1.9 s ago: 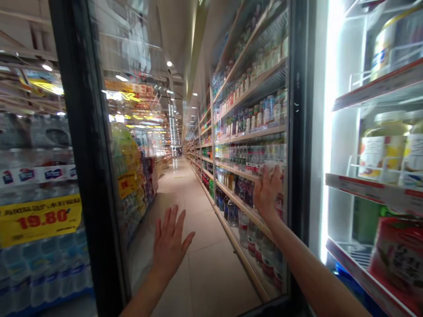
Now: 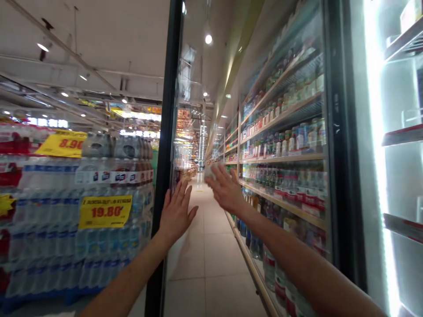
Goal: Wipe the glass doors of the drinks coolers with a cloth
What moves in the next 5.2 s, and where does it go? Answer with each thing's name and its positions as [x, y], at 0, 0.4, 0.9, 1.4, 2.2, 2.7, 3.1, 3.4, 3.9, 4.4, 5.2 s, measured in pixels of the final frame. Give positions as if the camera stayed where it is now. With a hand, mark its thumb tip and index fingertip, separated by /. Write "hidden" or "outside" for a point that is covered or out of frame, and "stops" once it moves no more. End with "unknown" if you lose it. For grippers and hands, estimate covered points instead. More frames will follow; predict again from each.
white cleaning cloth: [213, 173] [179, 203] [179, 257] [233, 238] [247, 257] [281, 246] [286, 238] [299, 237] [277, 238] [314, 217] [283, 200]
left hand: [194, 206]/[192, 187] [165, 230]/[162, 209] [167, 267]/[170, 242] [187, 275]/[187, 250] [206, 270]/[202, 249] [222, 267]/[220, 244] [228, 261]/[225, 240] [230, 261]/[228, 239] [232, 251]/[228, 230] [227, 238]/[223, 218] [215, 227]/[211, 206]
right hand: [217, 190]/[208, 178] [189, 206]/[178, 199] [183, 272]/[173, 262] [234, 255]/[229, 238] [249, 272]/[241, 252] [265, 263]/[264, 243] [273, 255]/[276, 237] [281, 250]/[288, 234] [280, 246]/[279, 228] [294, 226]/[299, 211] [262, 216]/[264, 200]

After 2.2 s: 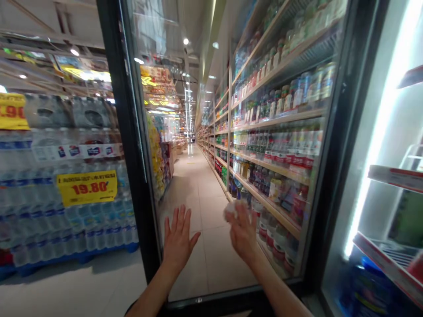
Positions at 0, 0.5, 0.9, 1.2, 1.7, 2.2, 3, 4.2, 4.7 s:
white cleaning cloth: [235, 213] [267, 201] [273, 194] [284, 192] [264, 195] [302, 173] [274, 159] [157, 170] [158, 100]
left hand: [196, 227]/[190, 211] [211, 223]/[209, 205] [217, 218]/[214, 201] [219, 218]/[217, 200] [221, 209]/[216, 192] [215, 199]/[211, 181] [203, 190]/[196, 170] [142, 186]/[125, 162] [141, 150]/[127, 122]
right hand: [236, 224]/[230, 209] [251, 216]/[252, 200] [259, 209]/[264, 194] [267, 204]/[275, 190] [266, 201]/[266, 186] [281, 183]/[288, 168] [251, 176]/[253, 160] [166, 176]/[151, 170] [156, 128]/[143, 116]

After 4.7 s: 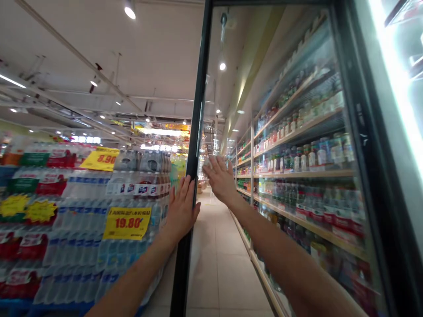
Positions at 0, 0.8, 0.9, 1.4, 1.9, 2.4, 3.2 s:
white cleaning cloth: [211, 165] [252, 176] [283, 174] [292, 189] [325, 186] [305, 199] [310, 197]
left hand: [197, 201]/[194, 181] [231, 190]/[227, 172] [235, 191]/[231, 174] [238, 193]/[232, 176] [239, 193]/[232, 177] [241, 195]/[234, 178] [239, 203]/[234, 185]
right hand: [207, 183]/[200, 175] [258, 186]/[250, 174] [273, 185]/[268, 173] [301, 198]/[290, 186] [310, 196]/[306, 182] [315, 208]/[306, 195] [298, 209]/[295, 195]

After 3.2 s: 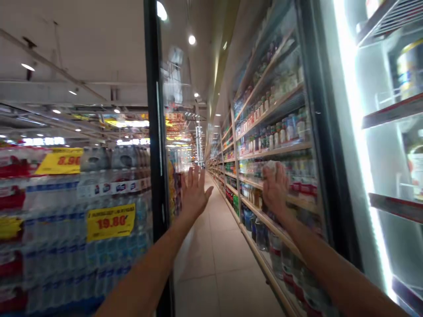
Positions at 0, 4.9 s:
white cleaning cloth: [272, 170] [296, 152]
left hand: [211, 185]/[204, 169] [218, 186]/[222, 165]
right hand: [264, 183]/[261, 171] [301, 150]/[301, 140]

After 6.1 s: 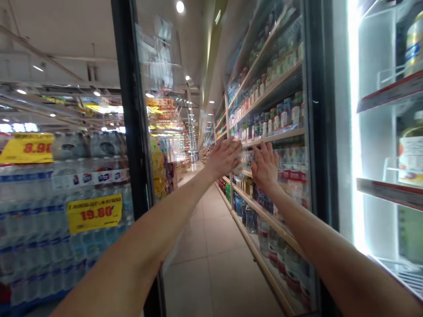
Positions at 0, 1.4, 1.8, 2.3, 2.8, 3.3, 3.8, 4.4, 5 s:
white cleaning cloth: [237, 157] [179, 142] [194, 175] [170, 154] [229, 165] [216, 133] [221, 131] [265, 128] [287, 138]
left hand: [235, 157]/[239, 145] [190, 148]/[186, 133] [189, 176]/[196, 163] [182, 168]/[182, 152] [225, 167]/[234, 156] [228, 150]/[228, 131] [202, 160]/[191, 138] [204, 158]/[192, 137] [204, 159]/[194, 140]
right hand: [252, 161]/[253, 148] [251, 164]/[252, 149] [251, 164]/[252, 149] [251, 163]/[252, 150] [252, 164]/[253, 149] [249, 163]/[246, 147] [223, 139]/[218, 128] [259, 137]/[258, 124] [277, 143]/[280, 131]

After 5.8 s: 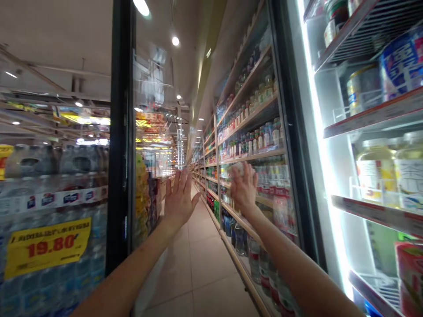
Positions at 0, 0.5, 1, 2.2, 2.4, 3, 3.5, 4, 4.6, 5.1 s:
white cleaning cloth: [239, 173] [254, 178] [267, 193] [235, 239] [257, 234] [249, 177] [222, 164] [153, 165] [142, 222] [191, 217]
left hand: [200, 191]/[192, 171] [202, 200]/[197, 181] [208, 212]/[202, 193] [204, 247]/[201, 227] [201, 254]/[199, 234] [168, 265]/[170, 243] [157, 242]/[151, 221] [123, 212]/[103, 192] [112, 236]/[95, 215] [154, 266]/[149, 243]
right hand: [234, 181]/[233, 167] [248, 186]/[249, 173] [260, 198]/[264, 184] [234, 245]/[229, 233] [252, 241]/[249, 227] [238, 185]/[242, 172] [217, 172]/[217, 159] [153, 176]/[141, 166] [137, 247]/[126, 235] [187, 225]/[181, 213]

